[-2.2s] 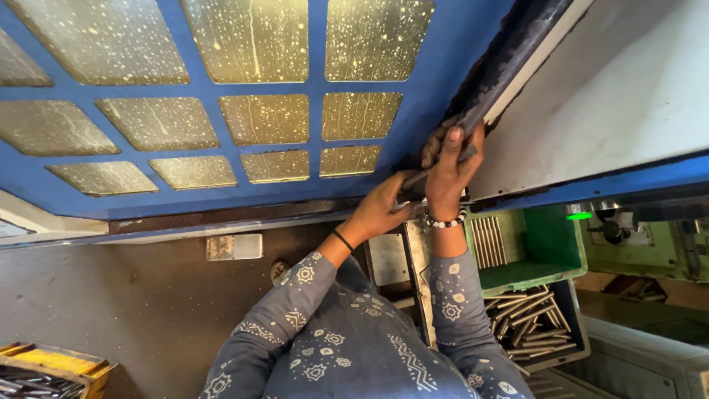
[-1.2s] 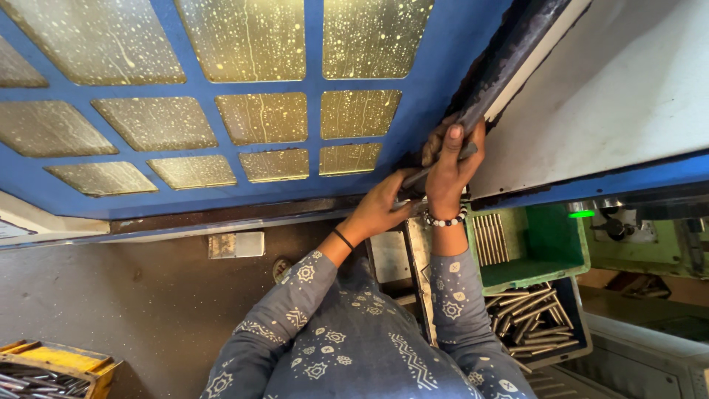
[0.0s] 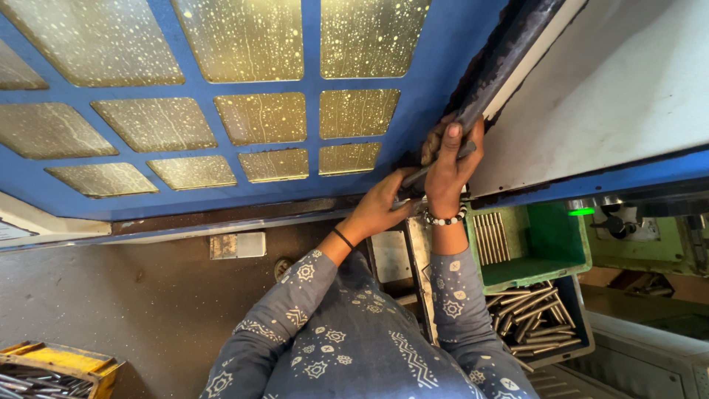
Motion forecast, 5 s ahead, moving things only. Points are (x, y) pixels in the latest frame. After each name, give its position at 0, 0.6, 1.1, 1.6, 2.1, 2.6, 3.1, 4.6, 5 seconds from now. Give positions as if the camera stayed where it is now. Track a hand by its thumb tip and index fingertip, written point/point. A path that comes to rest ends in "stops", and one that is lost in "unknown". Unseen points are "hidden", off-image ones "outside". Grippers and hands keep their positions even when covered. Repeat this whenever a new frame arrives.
blue sliding machine door with windows: (187, 57) (187, 57) (187, 57) (187, 57) (187, 57) (187, 57) (187, 57) (37, 49) (14, 44)
short dark metal rod: (436, 165) (437, 165) (437, 165) (436, 165) (436, 164) (435, 163) (435, 162) (408, 193) (400, 206)
left hand: (416, 204)/(414, 168) (416, 204)/(415, 167) (417, 204)/(415, 167) (417, 203)/(415, 167) (416, 203)/(414, 167) (416, 203)/(414, 166) (416, 202)/(413, 165) (366, 196)/(356, 181) (364, 188)/(349, 175)
right hand: (456, 123)/(447, 120) (456, 123)/(449, 119) (457, 123)/(447, 120) (456, 123)/(447, 120) (455, 122)/(446, 119) (453, 119)/(445, 118) (452, 118)/(445, 117) (451, 169)/(417, 164) (421, 197)/(421, 183)

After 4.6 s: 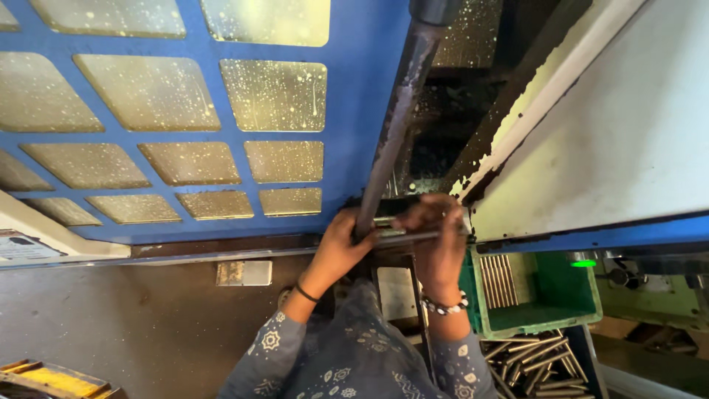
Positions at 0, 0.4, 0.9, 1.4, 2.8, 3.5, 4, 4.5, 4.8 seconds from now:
blue sliding machine door with windows: (122, 110) (110, 108) (84, 97) (53, 92) (55, 85) stops
short dark metal rod: (415, 236) (407, 247) (395, 265) (381, 279) (379, 285) (380, 301) (374, 297) (366, 300) (367, 300)
left hand: (375, 235)/(366, 220) (373, 227)/(360, 214) (358, 221)/(342, 196) (352, 223)/(341, 199) (366, 224)/(359, 215) stops
right hand: (456, 217)/(425, 209) (428, 239)/(428, 225) (395, 255)/(404, 218) (382, 277)/(378, 251) (379, 279)/(382, 290) (383, 298)/(384, 308) (372, 289)/(381, 306) (354, 293)/(368, 304) (353, 292)/(363, 303)

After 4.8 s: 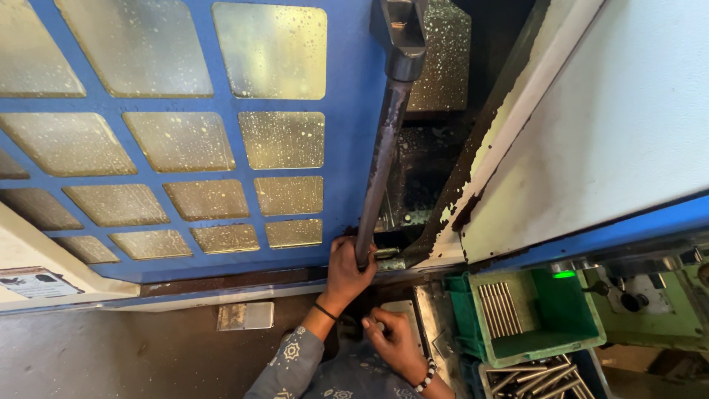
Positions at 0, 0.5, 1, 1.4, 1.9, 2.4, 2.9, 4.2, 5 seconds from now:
blue sliding machine door with windows: (134, 151) (134, 151) (129, 153) (129, 153) (128, 152) (127, 154) (124, 154) (117, 154) (115, 154)

